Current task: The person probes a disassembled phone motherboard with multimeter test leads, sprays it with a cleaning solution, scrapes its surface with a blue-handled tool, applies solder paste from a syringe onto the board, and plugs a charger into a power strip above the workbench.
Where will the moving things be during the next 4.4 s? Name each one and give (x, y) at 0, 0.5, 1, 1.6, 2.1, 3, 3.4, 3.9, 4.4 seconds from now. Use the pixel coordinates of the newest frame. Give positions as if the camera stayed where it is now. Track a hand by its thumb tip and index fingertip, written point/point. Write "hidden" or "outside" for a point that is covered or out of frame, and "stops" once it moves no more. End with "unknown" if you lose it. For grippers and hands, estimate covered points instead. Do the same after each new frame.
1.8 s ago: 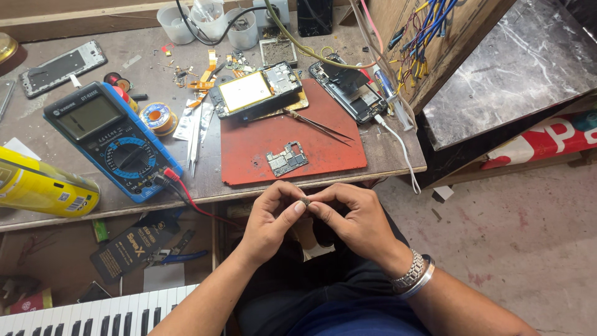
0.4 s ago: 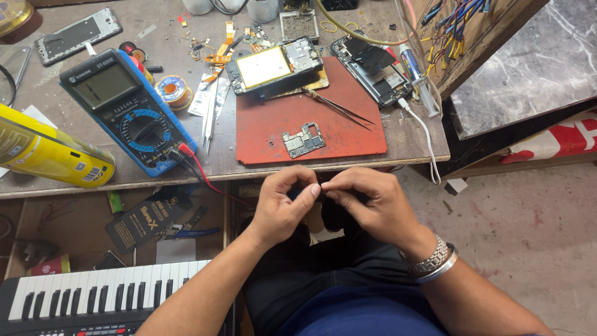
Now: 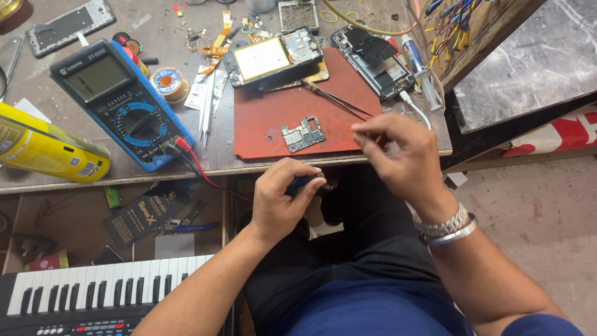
blue-handled double-ended brush: (303, 182) (313, 181) (313, 203) (315, 197) (315, 198) (314, 193) stops
dark tweezers with a blade tied on: (338, 101) (333, 99) (358, 96) (358, 100) (358, 179) (355, 178) (355, 178) (356, 176) (356, 171)
left hand: (322, 180)/(315, 173) (320, 180)/(324, 172) (314, 174)/(329, 182) (317, 180)/(336, 174) (317, 183)/(334, 179) (318, 182)/(334, 177) (317, 183)/(334, 176) stops
right hand: (360, 136)/(359, 127) (338, 111)/(340, 97) (372, 104)/(362, 93) (367, 108)/(365, 99) (362, 186)/(362, 177) (354, 183)/(352, 173) (354, 182)/(352, 173) (355, 182)/(354, 173) (359, 176)/(358, 169)

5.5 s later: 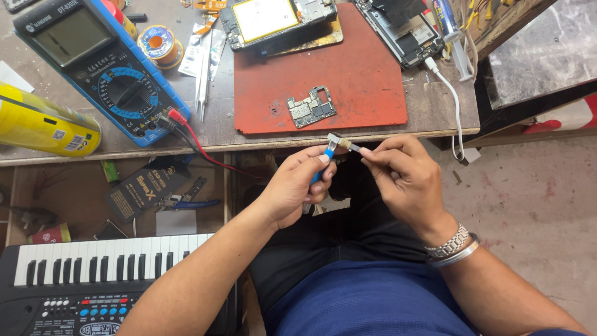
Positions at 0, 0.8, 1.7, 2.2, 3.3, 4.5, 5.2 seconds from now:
blue-handled double-ended brush: (320, 170) (324, 174) (347, 172) (394, 118) (405, 99) (364, 134) (366, 142)
dark tweezers with a blade tied on: (369, 155) (372, 71) stops
left hand: (325, 159)/(345, 152) (330, 162)/(353, 152) (328, 170)/(330, 159) (298, 142)/(284, 105) (309, 140)/(278, 110) (307, 135)/(282, 109) (306, 135)/(283, 110)
right hand: (367, 159)/(367, 152) (379, 80)/(368, 65) (352, 183)/(340, 162) (366, 127)/(377, 109) (395, 117)/(409, 76) (343, 131)/(346, 127) (347, 135)/(351, 131)

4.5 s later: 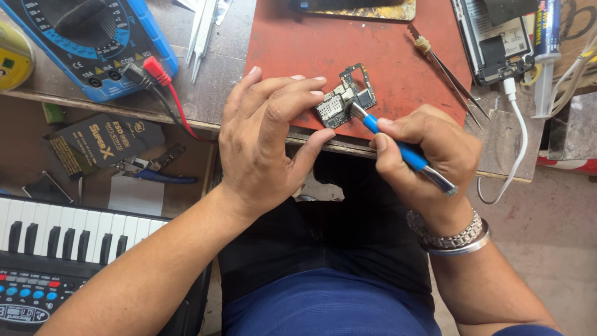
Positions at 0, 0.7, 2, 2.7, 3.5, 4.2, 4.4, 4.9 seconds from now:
blue-handled double-ended brush: (403, 149) (405, 161) (409, 150) (413, 134) (405, 144) (451, 111) (433, 103) (401, 119)
small phone motherboard: (345, 98) (346, 99) (349, 104) (349, 105) (352, 106) (348, 106) (346, 107) (343, 111)
left hand: (331, 130)/(314, 93) (330, 130)/(315, 94) (326, 130)/(323, 99) (326, 129)/(322, 101) (324, 130)/(322, 102) (317, 126)/(319, 98) (316, 131)/(321, 100) (324, 132)/(319, 108)
right hand: (376, 136)/(383, 134) (383, 145)/(389, 142) (382, 132)/(389, 133) (389, 121)/(390, 123) (377, 136)/(389, 138) (437, 109)/(443, 92) (395, 108)/(408, 79) (356, 139)/(373, 100)

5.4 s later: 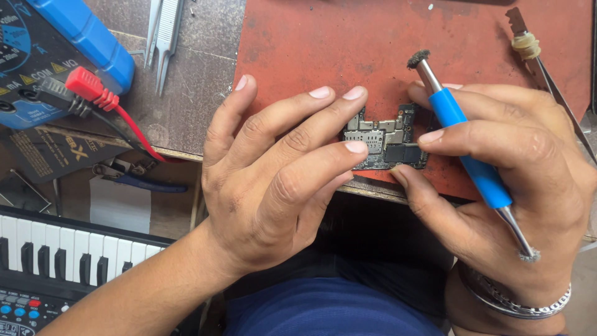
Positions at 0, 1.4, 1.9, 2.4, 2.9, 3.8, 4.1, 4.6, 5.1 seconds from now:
blue-handled double-ended brush: (471, 151) (469, 21) (475, 44) stops
small phone motherboard: (384, 140) (399, 108) (402, 106) (403, 107) (404, 104) (398, 104) stops
yellowish rubber bands: hidden hidden hidden hidden hidden outside outside (587, 192) (587, 192)
left hand: (356, 162)/(351, 143) (353, 126)/(362, 79) (356, 123)/(362, 77) (354, 126)/(362, 82) (355, 125)/(363, 80) (353, 125)/(362, 85) (353, 126)/(363, 83) (353, 127)/(364, 86) (353, 126)/(362, 88)
right hand: (390, 168)/(434, 128) (488, 49)/(537, 0) outside outside outside outside outside outside outside

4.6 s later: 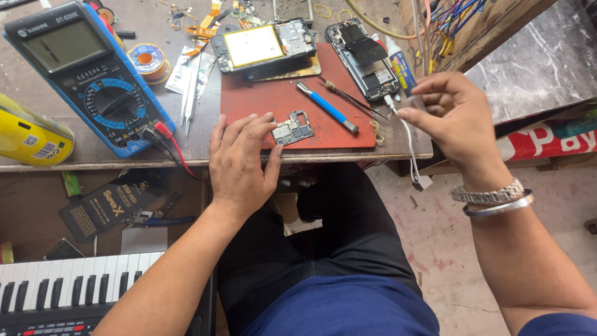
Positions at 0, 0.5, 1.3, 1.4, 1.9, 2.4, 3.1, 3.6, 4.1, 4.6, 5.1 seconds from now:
small phone motherboard: (292, 129) (291, 130) (290, 129) (290, 129) (278, 135) stops
flux paste syringe: (409, 90) (365, 131) (290, 89) (289, 90) (314, 100) (319, 104) (320, 106) (317, 103) (323, 102) (320, 102) (315, 101)
left hand: (278, 148)/(272, 123) (278, 148)/(272, 125) (282, 149)/(273, 126) (283, 150)/(272, 127) (291, 155)/(269, 131) stops
right hand: (404, 111)/(418, 90) (396, 141)/(401, 121) (350, 84)/(386, 23) (353, 95)/(401, 38) (346, 126)/(428, 99) (349, 132)/(434, 110) (351, 135)/(431, 111) (350, 134)/(429, 108) (353, 131)/(431, 106) (352, 131)/(429, 105) (348, 132)/(421, 106)

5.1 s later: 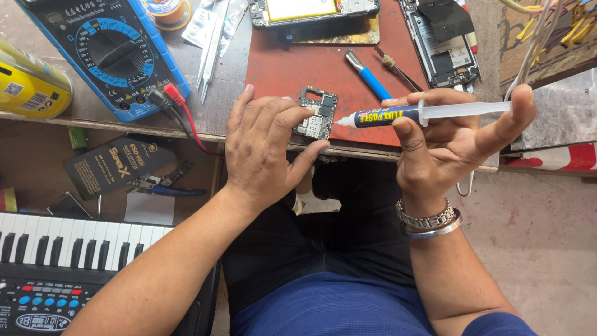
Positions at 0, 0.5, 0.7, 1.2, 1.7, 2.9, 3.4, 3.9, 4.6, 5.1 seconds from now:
small phone motherboard: (315, 114) (316, 113) (316, 113) (317, 113) (316, 113) (320, 104) (321, 101) (321, 98) (315, 99) (315, 99)
flux paste syringe: (422, 113) (423, 111) (424, 112) (427, 115) (422, 113) (472, 120) (554, 104) (435, 45) (411, 39) (411, 39)
left hand: (327, 142)/(307, 112) (328, 140)/(308, 110) (328, 141)/(308, 110) (328, 140)/(308, 109) (327, 141)/(308, 110) (318, 127)/(309, 103) (319, 124)/(310, 99) (318, 122)/(309, 98) (299, 112)/(295, 97) (197, 80)/(201, 64)
right hand: (402, 122)/(516, 108) (403, 120)/(514, 108) (404, 119)/(524, 107) (407, 123)/(529, 110) (401, 122)/(520, 103) (514, 117)/(556, 118) (545, 126)/(565, 142) (437, 94)/(443, 100) (467, 86)/(437, 82) (422, 198)/(414, 199)

